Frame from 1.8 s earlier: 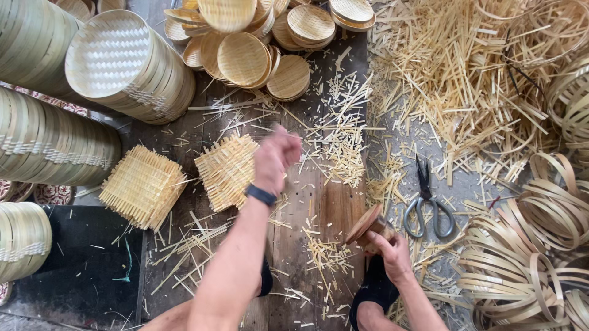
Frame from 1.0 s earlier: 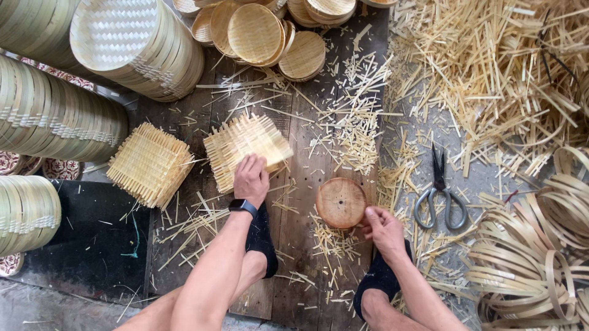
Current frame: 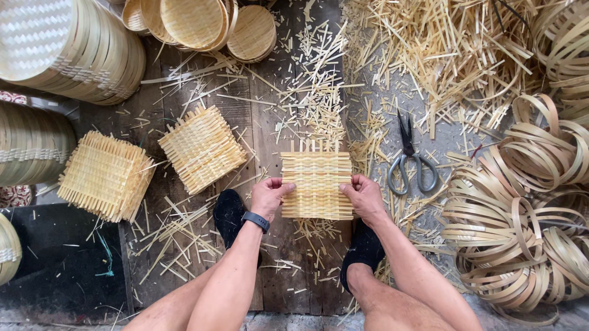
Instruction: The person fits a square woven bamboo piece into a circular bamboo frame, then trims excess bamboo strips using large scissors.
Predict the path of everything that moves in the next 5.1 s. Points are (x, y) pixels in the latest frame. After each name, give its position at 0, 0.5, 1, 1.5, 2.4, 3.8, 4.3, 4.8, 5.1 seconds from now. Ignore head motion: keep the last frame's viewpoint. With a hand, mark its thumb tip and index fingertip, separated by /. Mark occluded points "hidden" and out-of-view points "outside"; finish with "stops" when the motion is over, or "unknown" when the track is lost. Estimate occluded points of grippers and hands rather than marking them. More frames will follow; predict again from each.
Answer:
thin bamboo ring: hidden hidden (577, 223) (378, 244) (350, 268) (323, 183) stops
left hand: (293, 185)/(288, 181) (295, 182)/(289, 178) (302, 169)/(294, 157) (342, 187)/(360, 199) (300, 166)/(321, 218) (297, 172)/(293, 170) (298, 176)/(293, 172) stops
right hand: (342, 185)/(343, 182) (472, 196)/(477, 191) (538, 261)/(535, 255) (401, 249)/(406, 209) (342, 232)/(337, 230) (349, 180)/(354, 176) stops

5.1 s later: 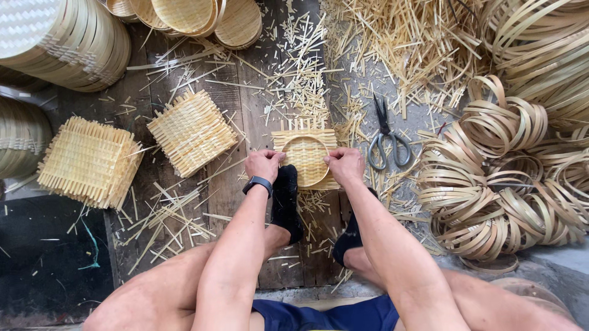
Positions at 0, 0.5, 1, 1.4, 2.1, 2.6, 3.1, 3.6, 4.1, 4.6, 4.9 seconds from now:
round wooden mold with block handle: hidden hidden hidden hidden (367, 193) (305, 150) (318, 138) (312, 139) (314, 137) (320, 146) (317, 140)
large metal scissors: (386, 133) (386, 133) (386, 133) (386, 133) (386, 133) (387, 132) (377, 144) (339, 168) (341, 162) (350, 165) (370, 159)
square woven bamboo piece: (306, 158) (306, 158) (319, 146) (313, 139) (308, 147) (309, 148) (324, 130) (315, 132) (315, 129) (322, 136) (319, 132)
thin bamboo ring: (305, 161) (309, 166) (314, 156) (310, 152) (302, 150) (301, 155) (313, 145) (307, 145) (308, 143) (314, 151) (312, 146)
left hand: (283, 155)/(277, 155) (286, 157)/(281, 157) (313, 129)/(310, 129) (307, 124)/(308, 126) (305, 138)/(302, 126) (300, 175)/(294, 160) (320, 159)/(306, 122) (316, 162)/(302, 135) (312, 163)/(316, 142) (304, 167)/(317, 156) (314, 163)/(307, 141)
right hand: (327, 158)/(332, 155) (331, 158)/(337, 154) (307, 177)/(306, 187) (323, 132)/(329, 140) (400, 108)/(415, 113) (384, 155)/(397, 146) (372, 154)/(372, 154) (331, 178)/(339, 188) (336, 172)/(344, 182) (347, 171)/(355, 180) (359, 169)/(374, 176)

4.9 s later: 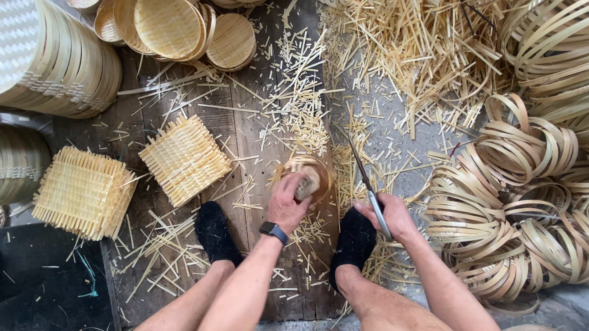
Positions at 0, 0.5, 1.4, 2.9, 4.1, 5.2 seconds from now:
round wooden mold with block handle: (307, 181) (310, 180) (316, 184) (315, 186) (315, 188) (318, 196)
large metal scissors: (371, 192) (358, 187) (367, 182) (355, 181) (353, 182) (377, 159)
square woven bamboo piece: (305, 179) (309, 178) (311, 181) (313, 184) (311, 187) (316, 200)
thin bamboo ring: (306, 181) (309, 180) (313, 184) (313, 188) (311, 188) (316, 199)
left hand: (308, 199)/(300, 175) (327, 191)/(296, 164) (309, 201)/(320, 170) (316, 199)/(310, 170) (314, 206)/(325, 179) (293, 182)/(293, 176)
right hand: (357, 207)/(374, 213) (368, 195)/(380, 192) (375, 188)/(387, 180) (370, 187)/(377, 179) (363, 192)/(374, 183) (334, 197)/(334, 199)

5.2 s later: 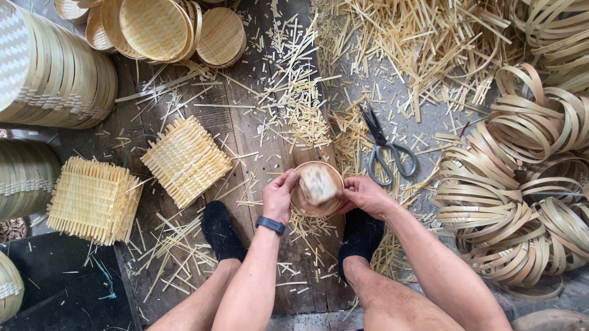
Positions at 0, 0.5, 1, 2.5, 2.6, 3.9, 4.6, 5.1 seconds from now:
round wooden mold with block handle: (318, 187) (313, 179) (324, 191) (302, 179) (302, 177) hidden hidden hidden
square woven bamboo piece: (187, 161) (187, 161) (187, 161) (181, 158) (180, 155) (301, 172) stops
left hand: (293, 174)/(294, 168) (295, 189)/(301, 189) (304, 176)/(307, 170) (197, 183)/(184, 158) (203, 187)/(191, 169) (280, 180)/(275, 173) (246, 170)/(240, 165) (258, 161)/(250, 152)
right hand: (335, 187)/(336, 189) (329, 186)/(330, 193) (317, 199)/(329, 187) (324, 188)/(321, 189) (327, 189)/(323, 191) (327, 174)/(340, 164) (562, 163)/(574, 159) (513, 195)/(511, 194)

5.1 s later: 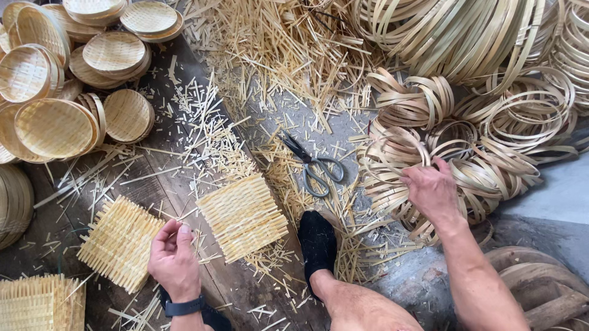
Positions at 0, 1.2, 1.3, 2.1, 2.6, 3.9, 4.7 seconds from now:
thin bamboo ring: (407, 154) (278, 269) (276, 268) (249, 227) (256, 251) (242, 227) (238, 226)
left hand: (184, 227)/(175, 221) (226, 199)/(254, 217) (225, 198)/(264, 235) (191, 217)/(226, 224) (225, 225)/(223, 240) (218, 234)/(213, 233) (215, 231)/(211, 231)
right hand: (405, 178)/(404, 177) (267, 236)/(261, 230) (261, 241)/(248, 235) (283, 207)/(271, 213) (267, 213)/(287, 233) (261, 214)/(263, 207) (257, 212)/(261, 206)

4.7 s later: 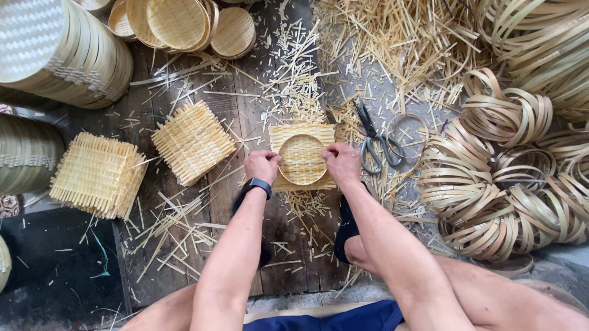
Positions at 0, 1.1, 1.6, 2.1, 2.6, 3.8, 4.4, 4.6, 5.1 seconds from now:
large metal scissors: (373, 136) (373, 136) (373, 136) (373, 136) (373, 136) (366, 164) (358, 152) stops
square woven bamboo piece: (303, 157) (303, 157) (317, 149) (313, 151) (302, 142) (310, 148) (318, 147) stops
thin bamboo ring: (302, 160) (304, 165) (312, 155) (311, 154) (302, 145) (311, 148) (319, 147) stops
left hand: (279, 158)/(276, 156) (282, 149)/(281, 149) (319, 127)/(315, 129) (314, 125)/(309, 129) (300, 155)/(301, 148) (325, 158)/(295, 134) (325, 162)/(310, 129) (324, 157)/(304, 135) (320, 162)/(317, 133)
right hand: (325, 153)/(329, 150) (323, 157)/(328, 162) (311, 177)/(311, 189) (327, 143)/(328, 146) (415, 124)/(434, 119) (364, 177)/(382, 169) (370, 161)/(379, 150) (373, 159)/(380, 153) (366, 163)/(379, 149)

